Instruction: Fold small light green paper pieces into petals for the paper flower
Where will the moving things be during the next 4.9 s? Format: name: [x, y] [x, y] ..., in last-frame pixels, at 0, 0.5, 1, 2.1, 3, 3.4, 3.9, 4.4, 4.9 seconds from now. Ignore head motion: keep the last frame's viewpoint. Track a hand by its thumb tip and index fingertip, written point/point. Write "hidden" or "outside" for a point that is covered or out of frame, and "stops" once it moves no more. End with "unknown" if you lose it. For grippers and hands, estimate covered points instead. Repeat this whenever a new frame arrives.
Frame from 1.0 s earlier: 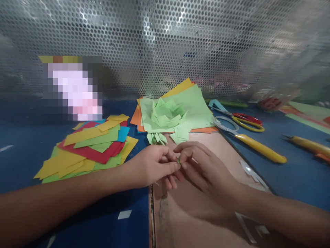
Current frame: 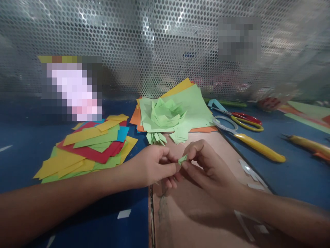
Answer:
left hand: [187, 170]/[178, 170] [175, 177]/[174, 174] [175, 176]/[174, 176] [176, 176]/[173, 176] [179, 163]/[176, 168] [179, 162]/[174, 162] [177, 163]/[175, 165] [180, 165]/[175, 163] [180, 162]/[177, 162]
right hand: [187, 161]/[192, 163] [185, 165]/[193, 165] [186, 166]/[195, 166] [186, 163]/[198, 162] [182, 159]/[183, 158] [181, 160]/[181, 159] [180, 158]/[183, 162] [181, 162]/[182, 161] [182, 161]/[183, 162]

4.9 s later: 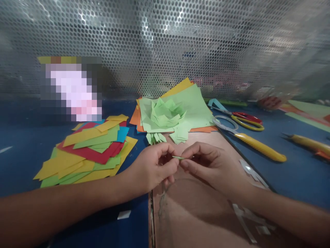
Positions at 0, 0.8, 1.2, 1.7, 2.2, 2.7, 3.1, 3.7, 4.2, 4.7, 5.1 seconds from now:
small folded light green paper petal: [178, 158] [182, 165] [177, 164] hidden hidden hidden [183, 164] [180, 165] stops
left hand: [180, 162]/[177, 162] [176, 169]/[172, 169] [177, 170]/[173, 169] [188, 175]/[177, 171] [187, 171]/[176, 169] [181, 165]/[175, 170] [181, 166]/[172, 165] [175, 173]/[173, 168] [178, 170]/[173, 167] [179, 170]/[174, 169] [180, 171]/[174, 169]
right hand: [182, 161]/[183, 163] [186, 168]/[181, 169] [186, 169]/[184, 174] [194, 171]/[187, 182] [190, 170]/[185, 175] [191, 169]/[185, 177] [187, 158]/[184, 165] [184, 162]/[184, 168] stops

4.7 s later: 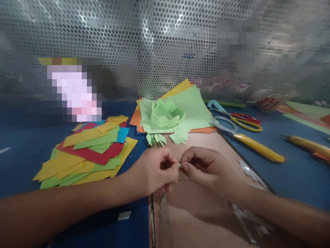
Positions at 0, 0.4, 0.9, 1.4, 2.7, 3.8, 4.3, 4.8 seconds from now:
small folded light green paper petal: [180, 165] [180, 164] [184, 159] [185, 165] [181, 156] [199, 134] hidden hidden
thin wooden toothpick: hidden hidden hidden [168, 163] [156, 184] [172, 159] stops
left hand: [179, 171]/[174, 170] [180, 171]/[174, 170] [180, 159]/[175, 163] [181, 168]/[176, 170] [184, 161]/[175, 165] [185, 166]/[179, 161] [179, 164]/[180, 161] [179, 165]/[181, 162]
right hand: [183, 165]/[185, 170] [183, 164]/[185, 171] [181, 163]/[183, 167] [182, 167]/[187, 173] [186, 157]/[179, 152] [205, 133]/[202, 133] [188, 150]/[176, 143] [189, 142]/[184, 136]

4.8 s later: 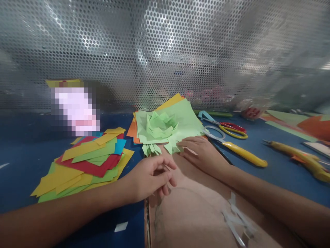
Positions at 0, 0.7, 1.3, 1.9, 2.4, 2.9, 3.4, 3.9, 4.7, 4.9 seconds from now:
small light green paper square: [178, 147] [173, 170] [166, 168] [167, 169] [167, 168] [167, 169] [168, 169] [168, 169] [171, 171] [172, 173]
thin wooden toothpick: [167, 168] [150, 192] [151, 193] [151, 194] [151, 193] hidden hidden hidden [150, 192] [150, 192]
left hand: [172, 174]/[174, 171] [181, 172]/[174, 168] [174, 177]/[173, 162] [174, 176]/[172, 165] [174, 177]/[172, 166] [174, 178]/[172, 165] [174, 178]/[172, 166] [176, 178]/[173, 167] [176, 166]/[173, 165] [175, 166]/[175, 166]
right hand: [182, 151]/[178, 145] [185, 177]/[179, 180] [190, 147]/[185, 146] [191, 145]/[188, 146] [192, 147]/[195, 149] [189, 146]/[188, 150] [193, 146]/[184, 145] [191, 147]/[185, 147] [183, 171]/[175, 172] [184, 170]/[176, 173]

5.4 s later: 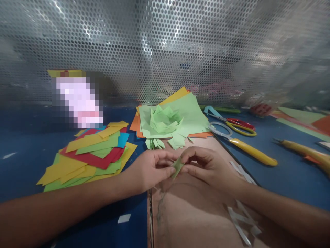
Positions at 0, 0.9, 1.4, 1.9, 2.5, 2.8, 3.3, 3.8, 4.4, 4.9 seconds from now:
small light green paper square: [177, 169] [179, 168] [182, 164] [181, 163] [180, 162] [180, 162] [180, 163] [181, 164] [179, 165] [180, 167]
left hand: [180, 171]/[183, 161] [180, 173]/[175, 175] [181, 167]/[177, 169] [182, 169]/[178, 168] [180, 167]/[178, 164] [181, 167]/[179, 163] [181, 167]/[178, 163] [182, 171]/[178, 164] [179, 171]/[173, 164] [177, 171]/[180, 170]
right hand: [181, 167]/[182, 167] [182, 166]/[188, 164] [179, 169]/[183, 172] [179, 168]/[184, 172] [179, 166]/[183, 172] [179, 165]/[182, 172] [179, 165]/[182, 172] [179, 165]/[184, 173] [180, 170]/[184, 174] [180, 160]/[187, 173]

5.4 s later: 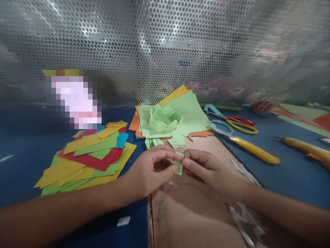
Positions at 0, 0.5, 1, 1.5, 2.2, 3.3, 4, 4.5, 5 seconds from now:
small light green paper square: [178, 165] [179, 163] [179, 164] [177, 167] [175, 167] [179, 168] [179, 170] stops
left hand: [176, 167]/[184, 163] [177, 165]/[186, 157] [175, 166]/[187, 159] [179, 170]/[183, 158] [177, 171]/[182, 157] [176, 177]/[176, 177] [176, 178]/[176, 180] [175, 176]/[172, 180] [175, 176]/[171, 180]
right hand: [182, 158]/[189, 173] [179, 172]/[186, 178] [182, 166]/[189, 177] [179, 172]/[185, 179] [180, 166]/[188, 175] [183, 167]/[174, 159] [181, 161]/[173, 158] [181, 162]/[175, 166] [181, 163]/[176, 167]

